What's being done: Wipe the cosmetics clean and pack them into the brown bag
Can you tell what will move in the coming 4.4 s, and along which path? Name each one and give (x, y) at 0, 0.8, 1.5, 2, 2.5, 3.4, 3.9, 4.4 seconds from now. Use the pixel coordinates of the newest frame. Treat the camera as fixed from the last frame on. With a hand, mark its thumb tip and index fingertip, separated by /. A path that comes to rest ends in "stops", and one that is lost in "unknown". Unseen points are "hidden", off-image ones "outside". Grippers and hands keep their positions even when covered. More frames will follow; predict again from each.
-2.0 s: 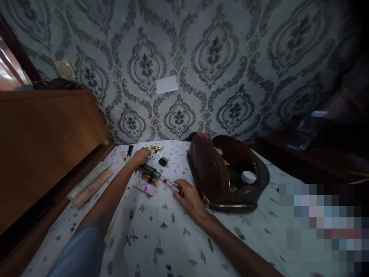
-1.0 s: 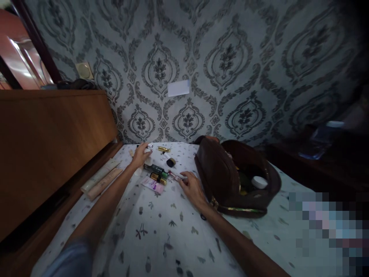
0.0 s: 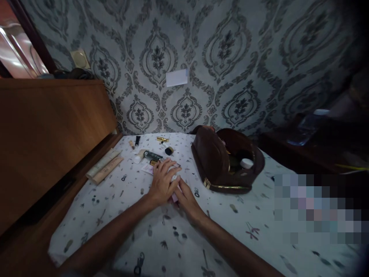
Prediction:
pink tube with silver cap: (173, 192) (168, 191) (183, 174) (173, 191) (181, 183) (177, 187) stops
white wipe: (172, 174) (181, 185) (189, 198) (156, 171) (169, 181) (162, 198) (175, 265) outside
right hand: (171, 181)/(167, 181) (169, 195)/(165, 186) (188, 180)/(181, 178) (175, 186)/(172, 190) (182, 179)/(177, 181) (171, 193)/(174, 190) (173, 191)/(179, 193) (175, 198)/(177, 187)

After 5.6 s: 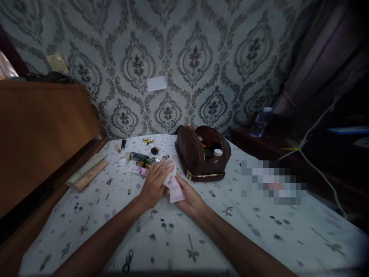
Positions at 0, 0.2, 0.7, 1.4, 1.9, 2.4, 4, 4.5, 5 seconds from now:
pink tube with silver cap: (174, 187) (170, 182) (184, 172) (168, 176) (178, 160) (221, 136) (195, 130) stops
white wipe: (169, 173) (154, 164) (178, 194) (160, 177) (163, 176) (179, 168) hidden hidden (180, 165)
left hand: (164, 181)/(175, 166) (154, 169)/(159, 155) (174, 199)/(189, 188) (156, 182)/(166, 165) (167, 179)/(169, 172) (186, 166)/(187, 167) (185, 157)/(209, 141) (182, 160)/(207, 142) (170, 169)/(186, 149)
right hand: (173, 172)/(167, 176) (170, 174)/(165, 176) (186, 165)/(179, 169) (166, 168)/(162, 171) (169, 165)/(167, 161) (217, 145)/(215, 139) (196, 132)/(193, 131) stops

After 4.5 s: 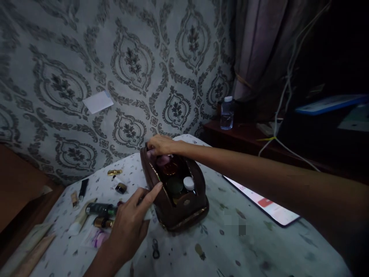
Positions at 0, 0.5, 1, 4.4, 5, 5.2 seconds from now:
white wipe: hidden (135, 230) (134, 242) (136, 245) stops
left hand: (136, 220)/(160, 183) (124, 239)/(137, 199) (122, 251)/(139, 213) (140, 237)/(146, 234) stops
right hand: (153, 156)/(152, 152) (154, 159)/(152, 154) (156, 160)/(151, 157) (157, 160)/(157, 162) (156, 153)/(156, 157) (158, 157)/(157, 156)

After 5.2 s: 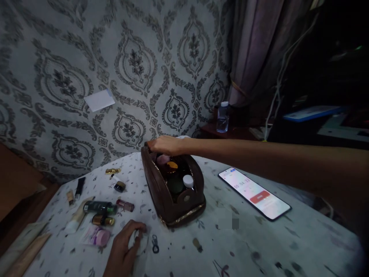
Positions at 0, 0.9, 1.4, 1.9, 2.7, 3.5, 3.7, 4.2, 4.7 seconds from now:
white wipe: (138, 240) (139, 240) (138, 241) (138, 241) (138, 240) (114, 225) (80, 205) (83, 201) (85, 198)
slim black tube: (80, 186) (80, 186) (80, 186) (80, 186) (80, 186) (80, 186) (80, 186) (83, 182) (99, 185)
left hand: (140, 232)/(145, 231) (141, 233)/(146, 231) (143, 232)/(146, 232) (142, 232)/(146, 230) (141, 232)/(146, 231) (118, 219)/(124, 216) (83, 202)/(90, 198) (85, 187)/(80, 186) (89, 196)/(90, 188)

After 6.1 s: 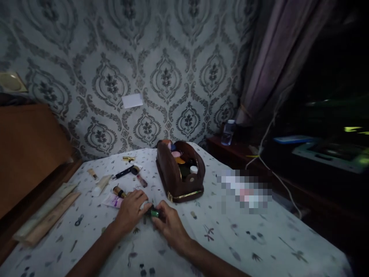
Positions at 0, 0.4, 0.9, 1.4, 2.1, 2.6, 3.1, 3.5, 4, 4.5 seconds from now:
white wipe: (144, 205) (136, 198) (128, 193) (126, 196) (158, 201) (137, 216) (123, 219) (149, 217) (140, 223) (124, 229)
dark green bottle: (152, 211) (146, 206) (142, 203) (143, 204) (141, 213) (147, 215) (140, 219) (139, 220) (145, 221) (141, 226)
left hand: (149, 202)/(147, 205) (140, 193)/(140, 198) (133, 187)/(136, 190) (133, 191)/(134, 196) (157, 213)/(161, 201) (142, 216)/(141, 211) (127, 218)/(129, 211) (154, 223)/(153, 206) (143, 225)/(142, 212) (128, 232)/(129, 216)
right hand: (154, 221)/(157, 215) (154, 209)/(156, 208) (156, 208)/(157, 204) (155, 209)/(157, 205) (155, 217)/(153, 211) (155, 222)/(156, 214) (154, 219)/(154, 215) (154, 223)/(153, 219) (152, 220)/(152, 220) (152, 229)/(153, 225)

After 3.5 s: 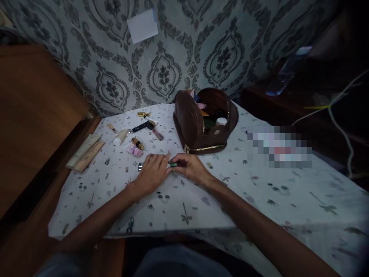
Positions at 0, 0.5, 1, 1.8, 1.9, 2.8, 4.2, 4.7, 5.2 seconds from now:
white wipe: (167, 163) (158, 167) (145, 170) (163, 173) (156, 175) (160, 176) (133, 170) (147, 169) (168, 168)
dark green bottle: (158, 165) (164, 166) (160, 169) (168, 172) (164, 172) (170, 174) (156, 170) (162, 159) (169, 149)
left hand: (171, 168)/(171, 155) (162, 169)/(161, 159) (148, 172)/(149, 161) (166, 177)/(164, 165) (162, 179)/(159, 167) (165, 181)/(166, 166) (142, 158)/(143, 154) (144, 146)/(146, 145) (160, 144)/(175, 144)
right hand: (172, 168)/(171, 165) (170, 166)/(170, 166) (170, 172)/(171, 169) (172, 177)/(168, 171) (172, 177)/(168, 171) (171, 181)/(168, 173) (177, 182)/(173, 167) (174, 167)/(176, 160) (178, 164)/(174, 162)

